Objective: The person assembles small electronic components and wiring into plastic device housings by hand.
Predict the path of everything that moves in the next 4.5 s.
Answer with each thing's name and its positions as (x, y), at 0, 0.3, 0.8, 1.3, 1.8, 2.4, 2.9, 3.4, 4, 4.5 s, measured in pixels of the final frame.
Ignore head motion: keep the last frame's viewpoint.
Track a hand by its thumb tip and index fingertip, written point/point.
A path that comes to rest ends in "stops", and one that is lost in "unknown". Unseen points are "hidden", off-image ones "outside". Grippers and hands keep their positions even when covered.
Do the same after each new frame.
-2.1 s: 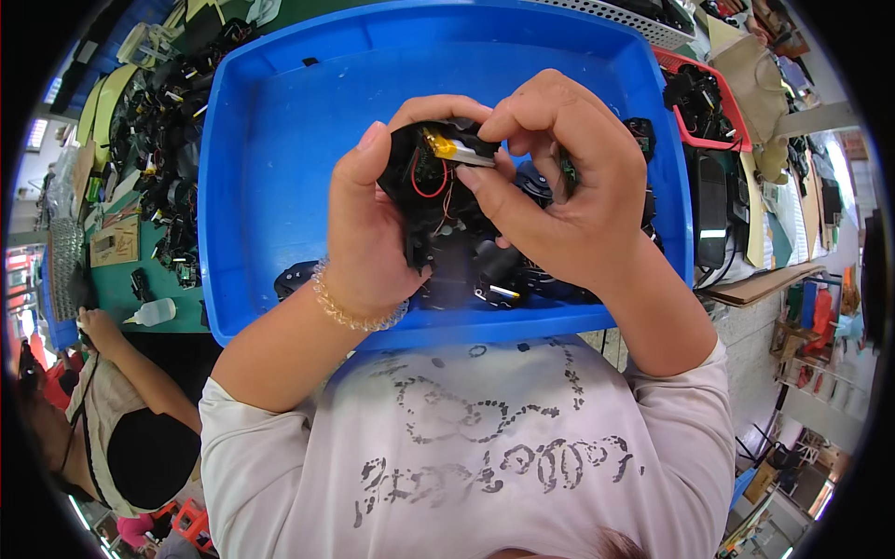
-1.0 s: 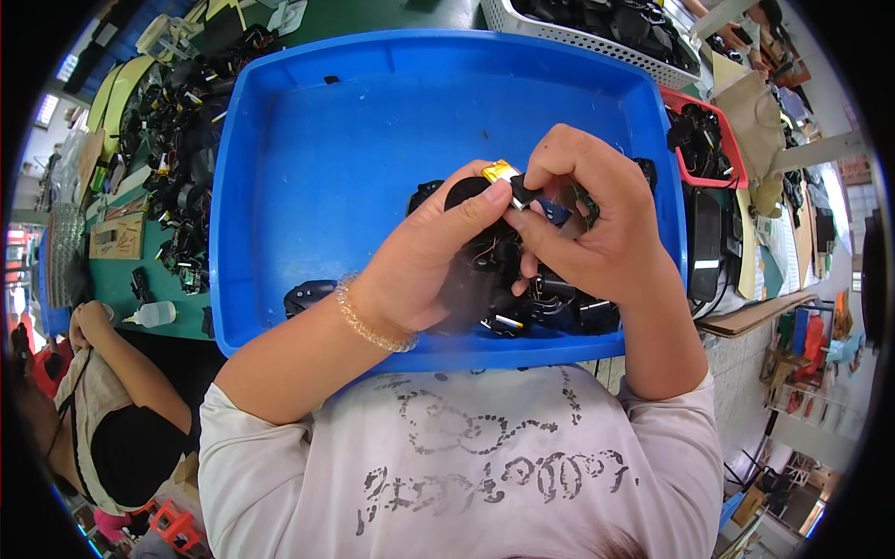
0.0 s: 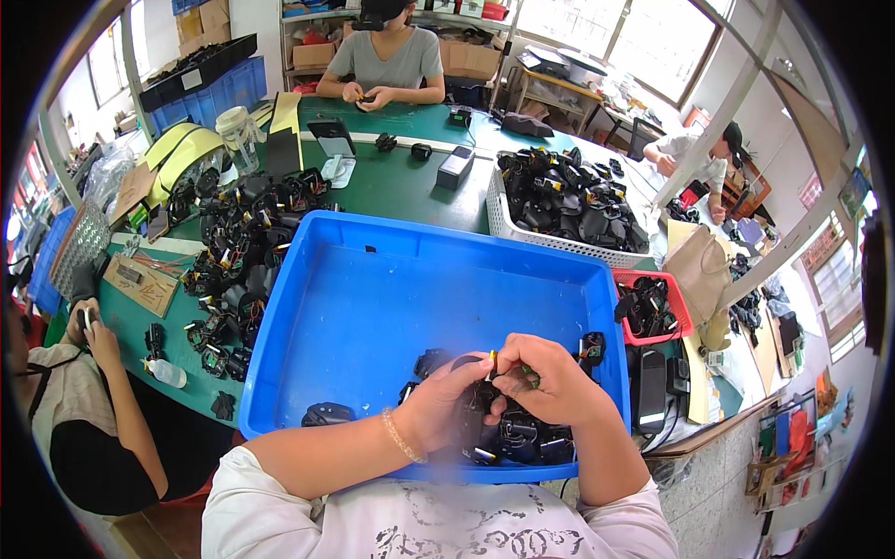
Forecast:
black plastic housing with wired battery: (475, 391) (474, 389) (470, 395) (473, 387) (465, 386) (464, 385) (459, 364) (460, 368) stops
green-handled thread snips: (527, 375) (523, 367) (529, 379) (526, 379) (531, 379) (517, 367) (507, 352) (517, 351) (498, 363) (518, 353)
left hand: (490, 359)/(504, 367) (485, 353)/(500, 362) (495, 363)/(507, 374) (482, 357)/(499, 361) (481, 362)/(501, 358) (488, 357)/(486, 351) (477, 335)/(474, 332) (459, 324)/(481, 325) (474, 340)/(475, 330) (470, 335)/(481, 325)
right hand: (502, 382)/(504, 371) (495, 374)/(501, 370) (504, 384)/(495, 368) (487, 378)/(493, 373) (489, 381)/(499, 376) (479, 371)/(500, 357) (480, 343)/(485, 352) (483, 344)/(495, 348) (489, 359)/(490, 340) (502, 338)/(506, 338)

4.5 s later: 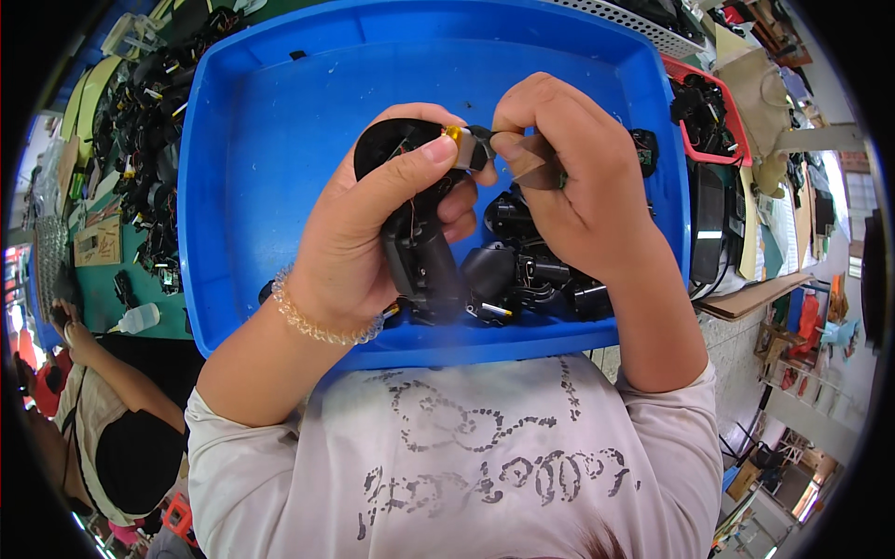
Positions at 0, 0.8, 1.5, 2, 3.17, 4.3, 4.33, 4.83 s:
black plastic housing with wired battery: (417, 210) (420, 212) (431, 236) (438, 255) (443, 263) (369, 162) (371, 164) (403, 200)
green-handled thread snips: (538, 162) (560, 157) (570, 167) (594, 193) (611, 166) (492, 138) (491, 138) (519, 147)
small strip of black tape: (480, 136) (488, 139) (506, 176) (539, 230) (558, 228) (427, 61) (431, 64) (479, 103)
left hand: (433, 138)/(459, 115) (437, 145)/(460, 124) (459, 156)/(493, 147) (480, 210)/(512, 201) (475, 203)/(511, 196) (345, 84)/(377, 80) (348, 87)/(380, 83) (389, 119)/(421, 103)
right hand: (506, 135)/(513, 135) (480, 159)/(497, 136) (512, 174)/(525, 170) (547, 227)/(555, 220) (605, 177)/(559, 162) (513, 141)/(472, 147) (506, 142)/(471, 144) (496, 147)/(486, 131)

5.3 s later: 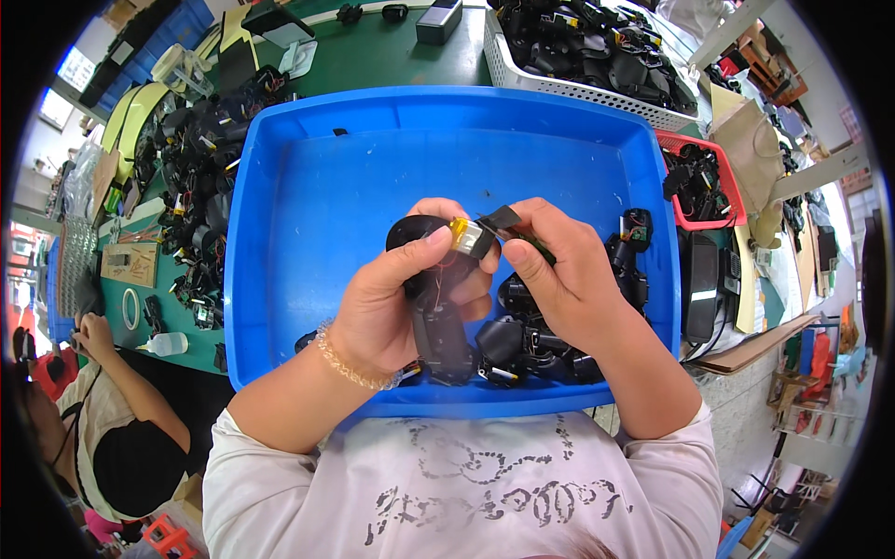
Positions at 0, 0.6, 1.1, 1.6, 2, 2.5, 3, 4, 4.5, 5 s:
green-handled thread snips: (529, 242) (526, 240) (529, 241) (518, 242) (516, 237) (533, 235) (527, 235) (532, 233) (588, 186) (705, 167)
small strip of black tape: (501, 219) (485, 207) (505, 221) (508, 222) (502, 218) (508, 223) (502, 218) (503, 204) (563, 166) (692, 147)
right hand: (506, 243)/(502, 231) (507, 241)/(504, 237) (508, 245)/(507, 237) (508, 248)/(499, 243) (514, 241)/(508, 234) (517, 248)/(509, 228) (505, 248)/(507, 214) (510, 229)/(506, 221) (573, 195)/(579, 151) (694, 166)/(697, 135)

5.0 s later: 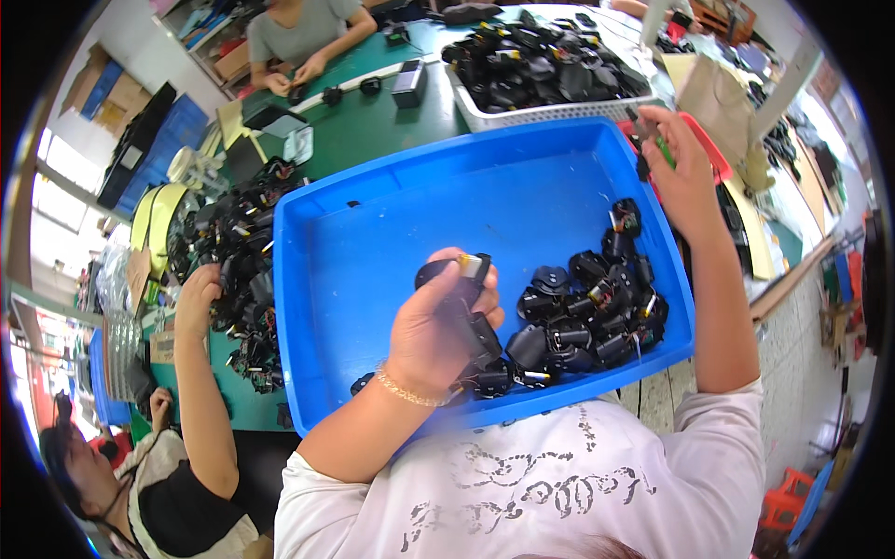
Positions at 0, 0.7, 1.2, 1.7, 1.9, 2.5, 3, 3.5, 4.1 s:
black plastic housing with wired battery: (461, 305) (466, 309) (468, 310) (473, 311) (469, 309) (474, 303) (475, 305) (491, 315) (497, 317)
green-handled thread snips: (657, 143) (665, 161) (657, 165) (699, 139) (625, 212) (510, 271) (527, 283) (525, 273) (520, 271)
small strip of black tape: (640, 130) (645, 157) hidden hidden hidden hidden hidden hidden hidden
left hand: (452, 267)/(462, 253) (452, 269)/(466, 252) (453, 270)/(462, 255) (465, 268)/(472, 258) (463, 267)/(469, 258) (456, 260)/(472, 257) (431, 252)/(474, 256) (448, 254)/(499, 260) (455, 258)/(504, 262)
right hand: (648, 146)/(641, 117) (673, 170)/(662, 148) (676, 166)/(654, 145) (691, 154)/(686, 121) (594, 205)/(606, 191) (500, 281)/(489, 254) (507, 290)/(504, 270) (508, 291)/(520, 277) (506, 291)/(518, 279)

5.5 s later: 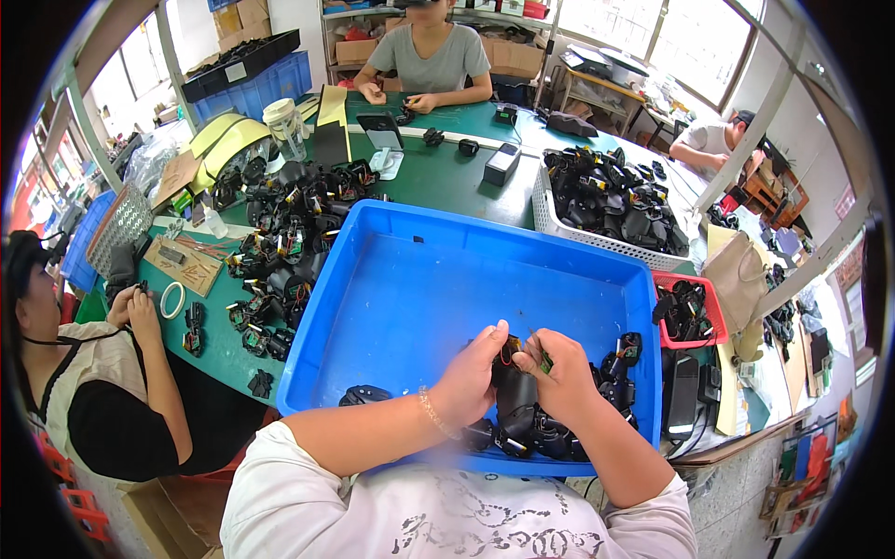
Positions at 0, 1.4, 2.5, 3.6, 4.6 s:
black plastic housing with wired battery: (513, 384) (287, 190) hidden hidden hidden
green-handled thread snips: (541, 358) (549, 346) (622, 318) (550, 329) (560, 334)
black plastic housing with wired battery: hidden (468, 370) (468, 370) (473, 366) (512, 324)
left hand: (504, 324)/(512, 341) (247, 169)/(286, 162) (371, 194)/(364, 173) (449, 364)/(451, 352) (497, 302)/(491, 294)
right hand: (517, 357)/(535, 358) (523, 348)/(530, 344) (644, 278)/(621, 277) (532, 326)/(526, 318) (525, 334)/(530, 321)

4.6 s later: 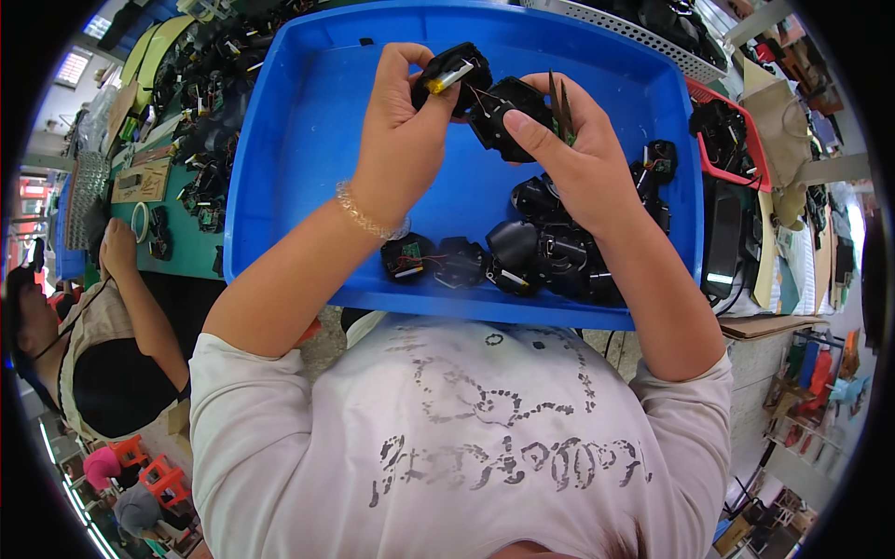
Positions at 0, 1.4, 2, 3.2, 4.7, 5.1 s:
green-handled thread snips: (562, 115) (601, 140) (576, 153) (578, 133) (592, 147) (600, 152)
black plastic housing with wired battery: (480, 98) (512, 174) (513, 199) (511, 160) (510, 175) (506, 172)
left hand: (456, 74)/(447, 65) (523, 150)/(558, 116) (526, 134)/(556, 129) (471, 85)/(547, 108) (512, 106)/(538, 106) (505, 98)/(534, 93)
right hand: (504, 113)/(514, 99) (553, 126)/(538, 96) (553, 147)/(556, 134) (537, 135)/(548, 108) (549, 135)/(563, 112) (547, 147)/(550, 113)

